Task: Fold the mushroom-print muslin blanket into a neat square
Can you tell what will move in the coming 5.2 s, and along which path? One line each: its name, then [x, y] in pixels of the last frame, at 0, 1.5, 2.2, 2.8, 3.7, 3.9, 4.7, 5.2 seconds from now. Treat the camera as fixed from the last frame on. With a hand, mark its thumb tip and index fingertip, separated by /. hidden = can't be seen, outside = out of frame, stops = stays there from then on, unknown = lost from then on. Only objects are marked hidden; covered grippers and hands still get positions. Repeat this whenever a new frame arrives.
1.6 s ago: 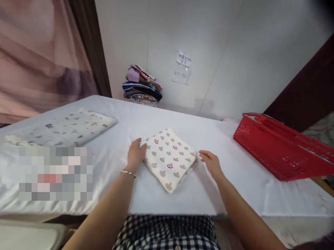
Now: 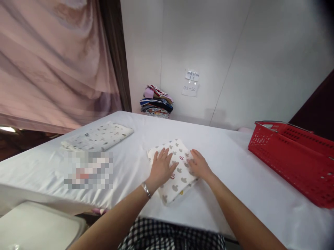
left hand: [175, 163]/[172, 155] [167, 153]/[162, 146] stops
right hand: [188, 161]/[189, 152] [186, 155]/[184, 154] [189, 153]/[188, 154] stops

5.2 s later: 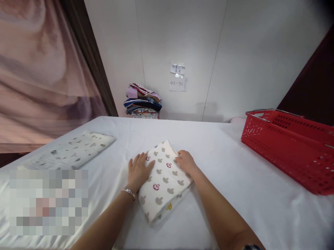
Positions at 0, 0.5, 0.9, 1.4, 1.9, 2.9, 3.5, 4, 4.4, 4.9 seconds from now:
left hand: [153, 162]/[148, 154] [153, 161]/[147, 153] [153, 161]/[148, 153] [153, 161]/[147, 154] [153, 162]/[148, 153] [152, 162]/[148, 154] [164, 209]/[168, 194] [163, 223]/[166, 205] [167, 183]/[167, 175] [171, 157]/[169, 150]
right hand: [178, 158]/[177, 155] [177, 157]/[176, 155] [173, 160]/[171, 159] [177, 159]/[175, 157] [176, 159]/[175, 157] [182, 159]/[181, 159] [183, 159]/[182, 158] [183, 163]/[183, 159] [186, 168]/[185, 155] [185, 169]/[186, 160]

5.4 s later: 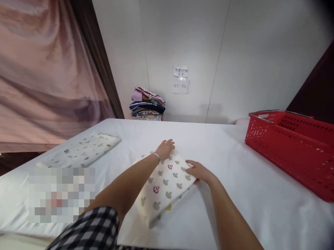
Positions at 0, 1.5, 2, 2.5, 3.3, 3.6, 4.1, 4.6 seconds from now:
left hand: [169, 150]/[174, 149] [169, 143]/[168, 146] unknown
right hand: [185, 171]/[184, 163] [186, 172]/[182, 165] [186, 172]/[182, 166] [187, 173]/[183, 169] [174, 149]/[171, 147] [174, 148]/[173, 147] [172, 148]/[171, 147] [171, 149]/[170, 148]

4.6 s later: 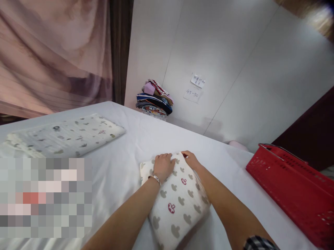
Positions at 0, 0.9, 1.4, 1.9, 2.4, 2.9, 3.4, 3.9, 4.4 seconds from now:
left hand: [175, 159]/[172, 155] [158, 161]/[157, 160] [151, 161]/[150, 161] [154, 163]/[153, 159] stops
right hand: [182, 158]/[179, 155] [184, 155]/[181, 156] [184, 156]/[181, 156] [181, 157]/[178, 155] [184, 154]/[185, 160] [181, 153]/[184, 159] [182, 153]/[182, 155] [170, 171]/[173, 160] [174, 167]/[177, 159]

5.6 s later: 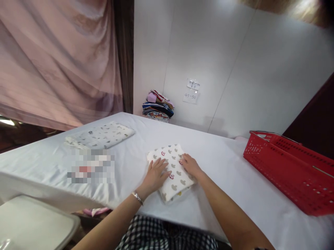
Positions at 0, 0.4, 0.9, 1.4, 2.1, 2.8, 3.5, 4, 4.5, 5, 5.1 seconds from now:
mushroom-print muslin blanket: [170, 169] [172, 170] [171, 171] [171, 171] [171, 172] [173, 172] [174, 169] [175, 169] [170, 151] stops
left hand: [169, 172]/[169, 164] [171, 177]/[172, 170] [171, 177]/[172, 170] [171, 177]/[173, 170] [165, 154]/[163, 150] [162, 155]/[160, 149] [156, 155]/[150, 156] [160, 151]/[151, 146] [162, 140]/[154, 138] [159, 153]/[154, 147] [159, 153]/[154, 148]
right hand: [181, 160]/[180, 156] [183, 151]/[183, 154] [183, 151]/[183, 152] [174, 156]/[175, 150] [170, 157]/[171, 151] [175, 152]/[177, 145] [188, 162]/[193, 165] [191, 166]/[190, 167] [186, 155]/[186, 155] [185, 158]/[189, 156] [186, 158]/[190, 156]

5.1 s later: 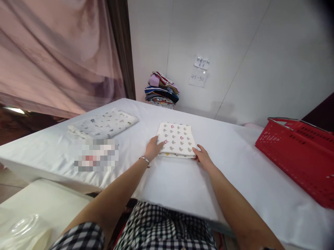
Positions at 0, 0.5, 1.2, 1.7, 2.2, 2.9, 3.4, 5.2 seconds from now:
left hand: [164, 142]/[158, 136] [155, 152]/[158, 146] [152, 154]/[154, 149] [150, 152]/[153, 148] [169, 145]/[167, 139] [193, 141]/[188, 144] [189, 143]/[187, 145] [190, 144]/[188, 145]
right hand: [193, 148]/[197, 145] [193, 148]/[196, 144] [193, 150]/[195, 146] [192, 151]/[194, 146] [192, 150]/[194, 145] [194, 148]/[191, 151] stops

